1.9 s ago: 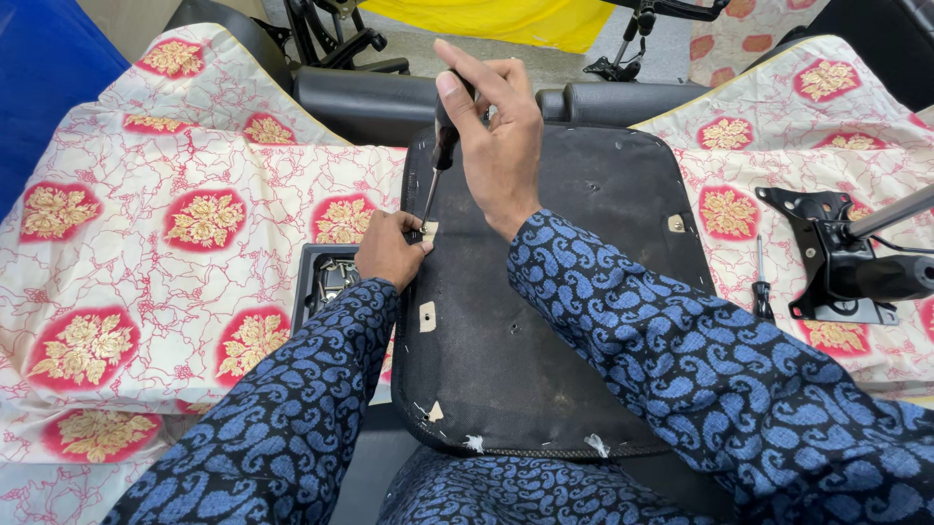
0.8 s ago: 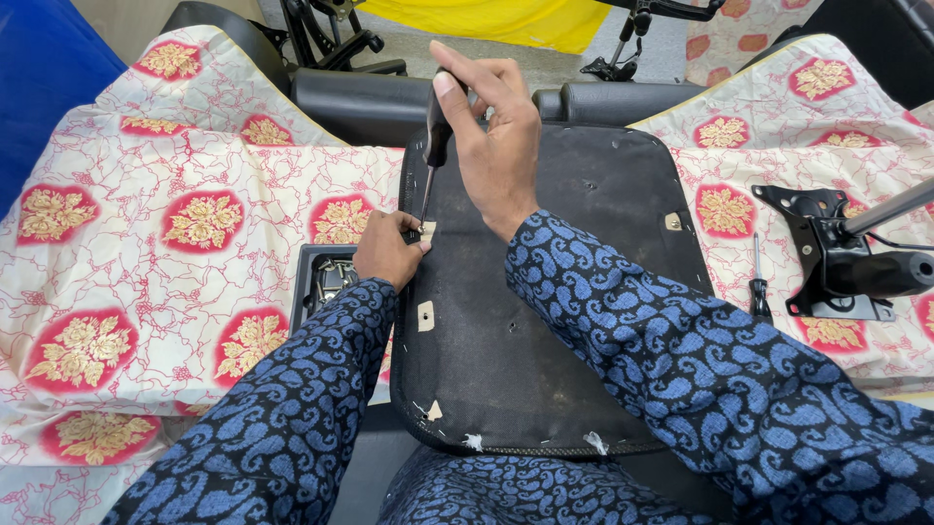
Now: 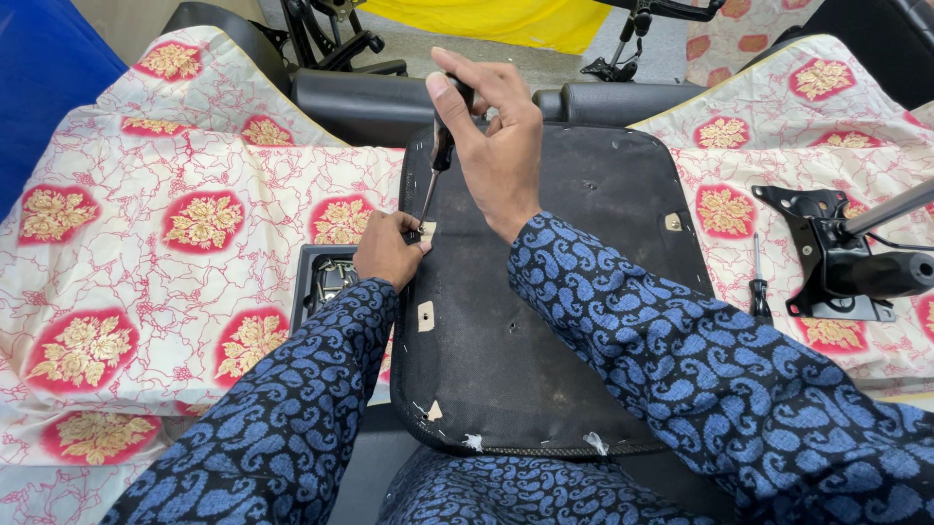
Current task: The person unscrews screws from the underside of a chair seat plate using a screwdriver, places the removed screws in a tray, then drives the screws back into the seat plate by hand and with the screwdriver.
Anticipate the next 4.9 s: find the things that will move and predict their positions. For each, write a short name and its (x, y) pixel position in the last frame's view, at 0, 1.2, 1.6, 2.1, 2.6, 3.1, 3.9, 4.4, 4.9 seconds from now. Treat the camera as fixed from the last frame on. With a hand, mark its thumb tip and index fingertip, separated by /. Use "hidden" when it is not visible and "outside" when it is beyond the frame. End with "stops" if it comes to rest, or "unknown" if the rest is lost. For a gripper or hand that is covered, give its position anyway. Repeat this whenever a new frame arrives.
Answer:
right hand: (437, 96)/(442, 60) (426, 95)/(425, 74) (450, 88)/(436, 49) (447, 87)/(444, 43) (441, 87)/(441, 54) (426, 85)/(434, 53) (441, 92)/(432, 62) (445, 81)/(432, 42) (447, 85)/(431, 46)

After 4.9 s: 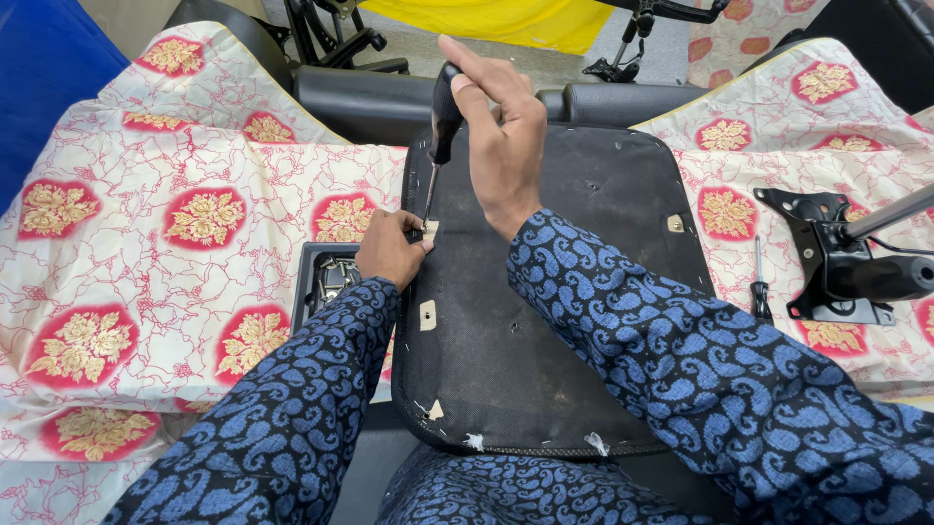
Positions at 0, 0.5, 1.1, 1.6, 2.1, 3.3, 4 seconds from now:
right hand: (458, 83)/(443, 43) (458, 74)/(450, 33) (474, 76)/(455, 33) (465, 72)/(456, 30) (458, 77)/(451, 39) (460, 84)/(445, 46) (437, 90)/(446, 70)

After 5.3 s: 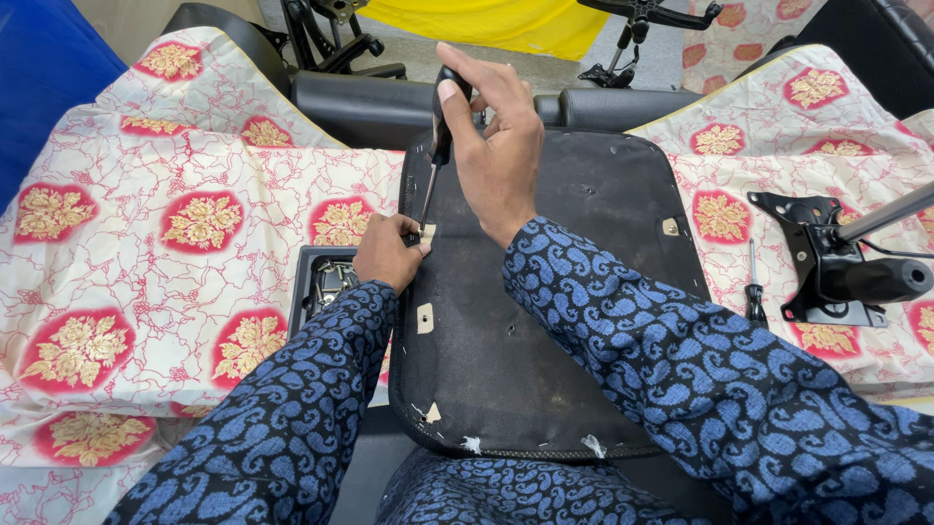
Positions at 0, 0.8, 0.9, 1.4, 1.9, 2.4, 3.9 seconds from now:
right hand: (442, 92)/(440, 52) (438, 82)/(445, 66) (441, 87)/(447, 57) (446, 84)/(452, 67) (446, 92)/(450, 60) (441, 90)/(447, 59) (448, 85)/(457, 58)

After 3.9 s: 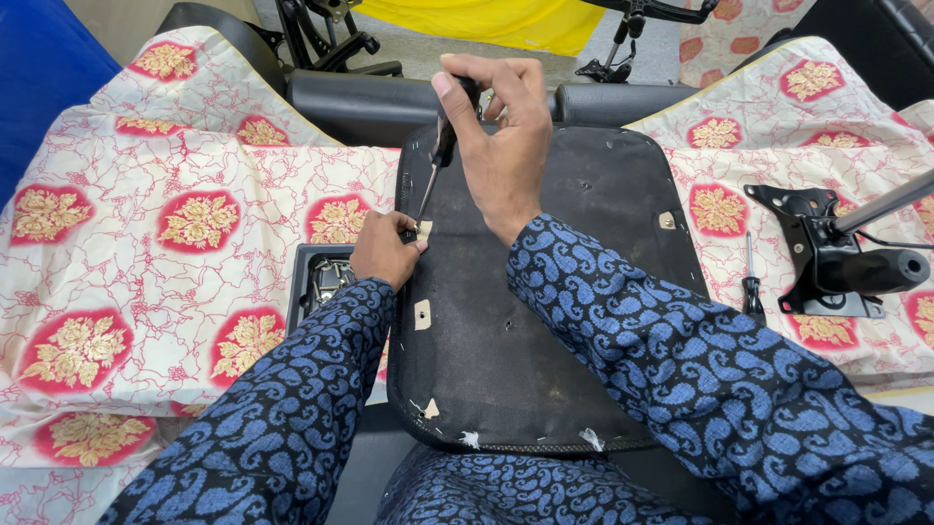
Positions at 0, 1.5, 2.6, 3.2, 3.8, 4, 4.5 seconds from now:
black-handled screwdriver: (442, 155) (679, 184) hidden hidden hidden hidden hidden
right hand: (439, 81)/(448, 54) (752, 217)/(740, 220) (500, 214)/(500, 206) (413, 240)/(425, 232) (417, 235)/(422, 230) (422, 242)/(414, 232) (423, 243)/(415, 232)

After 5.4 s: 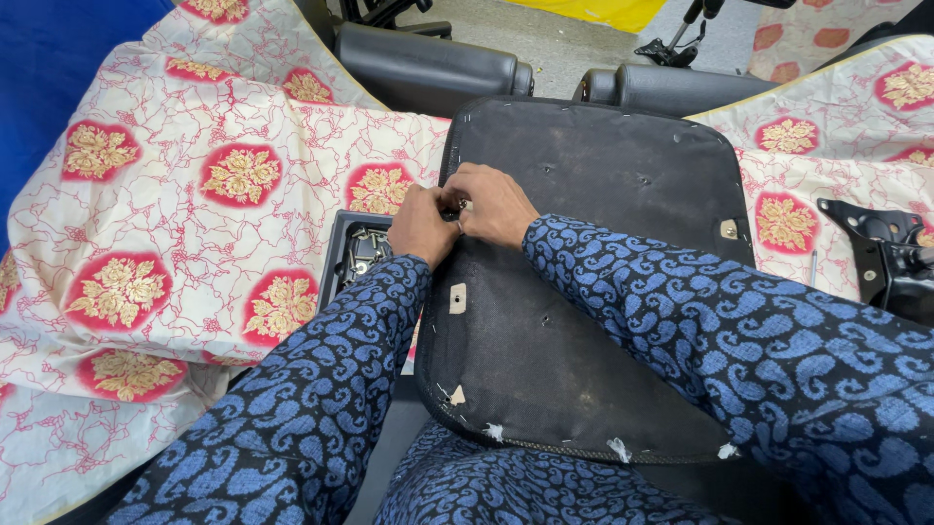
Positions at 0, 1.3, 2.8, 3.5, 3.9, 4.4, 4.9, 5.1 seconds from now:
small metal screw: (454, 209) (470, 211) stops
left hand: (464, 222)/(451, 207) (471, 210)/(441, 213) (458, 204)/(447, 203) (454, 216)/(443, 210) (453, 217)/(445, 208) (454, 217)/(445, 209) (457, 226)/(447, 201) (462, 231)/(445, 200)
right hand: (458, 214)/(449, 200) (471, 231)/(474, 210) (466, 231)/(472, 197) (466, 230)/(472, 198) stops

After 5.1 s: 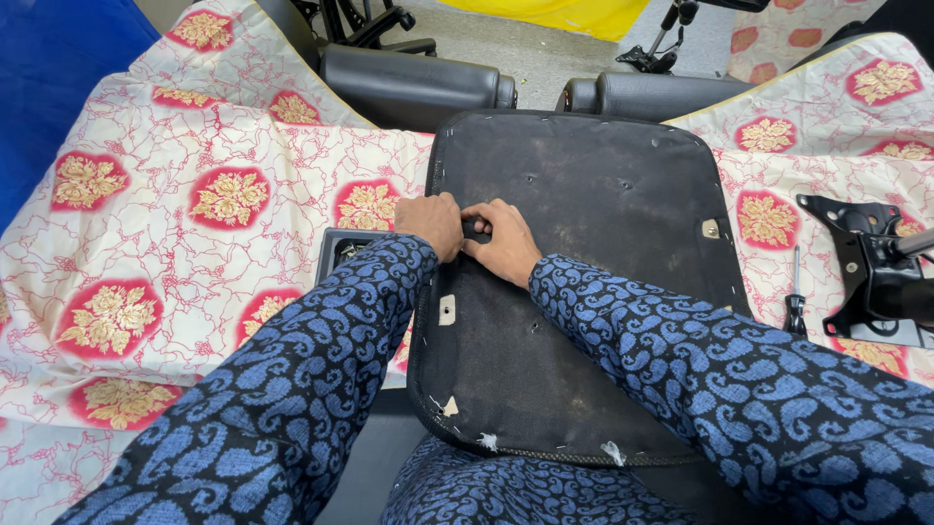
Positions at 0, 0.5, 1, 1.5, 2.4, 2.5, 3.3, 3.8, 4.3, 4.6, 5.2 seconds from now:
black-handled screwdriver: (795, 303) (795, 303) (795, 303) (795, 303) (795, 303) (795, 303) (795, 303) (795, 303) (783, 303) (768, 258) (699, 295)
small metal screw: (467, 227) (454, 238) (439, 249) (338, 256) hidden hidden hidden hidden hidden hidden hidden
left hand: (456, 246)/(438, 216) (470, 212)/(456, 211) (435, 241)/(438, 260) (333, 263)/(329, 256) (402, 276)/(397, 256) (403, 275)/(399, 258) (352, 239)/(349, 237) (483, 290)/(469, 224) (484, 289)/(470, 224) (529, 251)/(512, 191) (599, 282)/(590, 312)
right hand: (463, 248)/(464, 220) (472, 229)/(468, 208) (467, 251)/(466, 241) (486, 269)/(485, 256) (486, 269)/(486, 259) (486, 269)/(486, 258) (485, 265)/(484, 254) (694, 237)/(699, 227) (763, 328)/(788, 343) (760, 257)/(749, 267) (685, 254)/(693, 237)

